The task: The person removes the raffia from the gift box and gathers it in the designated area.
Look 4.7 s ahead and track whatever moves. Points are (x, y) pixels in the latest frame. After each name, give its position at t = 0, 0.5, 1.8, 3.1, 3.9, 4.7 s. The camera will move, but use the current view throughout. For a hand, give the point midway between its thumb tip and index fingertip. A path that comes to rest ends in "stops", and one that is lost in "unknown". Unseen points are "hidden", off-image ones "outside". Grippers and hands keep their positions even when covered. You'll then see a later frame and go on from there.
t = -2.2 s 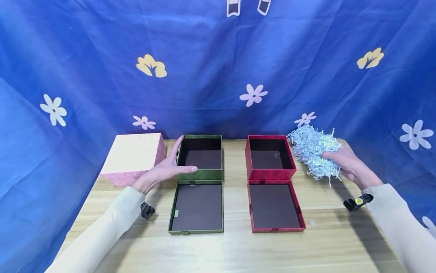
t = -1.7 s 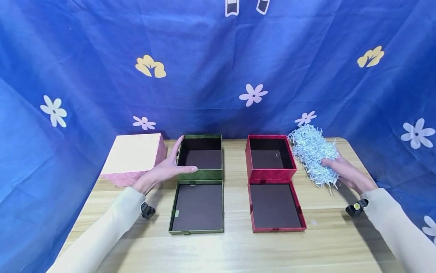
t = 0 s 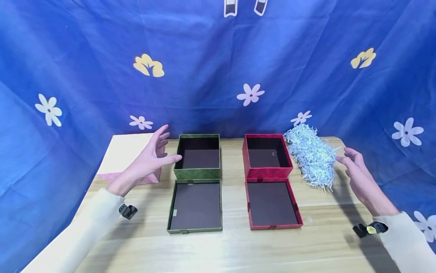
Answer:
left hand: (161, 140) (144, 139) (91, 143) (95, 148) (97, 147) (92, 141)
right hand: (329, 151) (319, 152) (207, 144) (138, 146) stops

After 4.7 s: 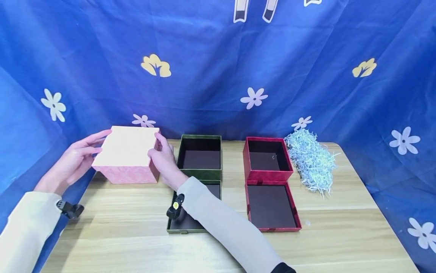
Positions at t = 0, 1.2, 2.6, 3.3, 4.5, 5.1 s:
pink gift box lid: (127, 147) (123, 150) (103, 187) (114, 203) (121, 207) (122, 207)
left hand: (94, 139) (77, 153) (55, 183) (67, 206) (78, 207) (72, 175)
right hand: (138, 143) (136, 155) (125, 182) (126, 206) (128, 209) (134, 167)

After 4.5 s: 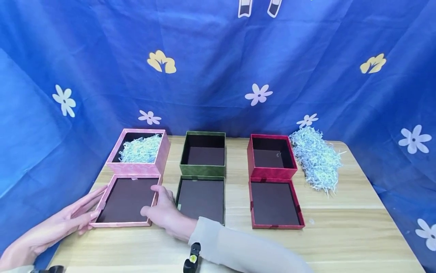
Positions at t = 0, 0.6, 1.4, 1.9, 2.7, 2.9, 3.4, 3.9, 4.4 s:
light blue raffia bunch: (140, 149) (140, 149) (140, 149) (133, 149) (126, 148) (125, 148) (127, 146) (132, 143) (139, 134)
left hand: (86, 199) (81, 169) (107, 145) (112, 145) stops
right hand: (134, 202) (139, 162) unknown

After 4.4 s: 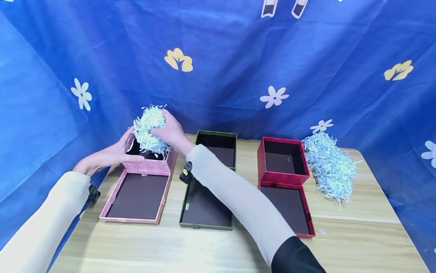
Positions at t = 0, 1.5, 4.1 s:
light blue raffia bunch: (151, 131) (227, 111) hidden
right hand: (145, 119) (223, 99) unknown

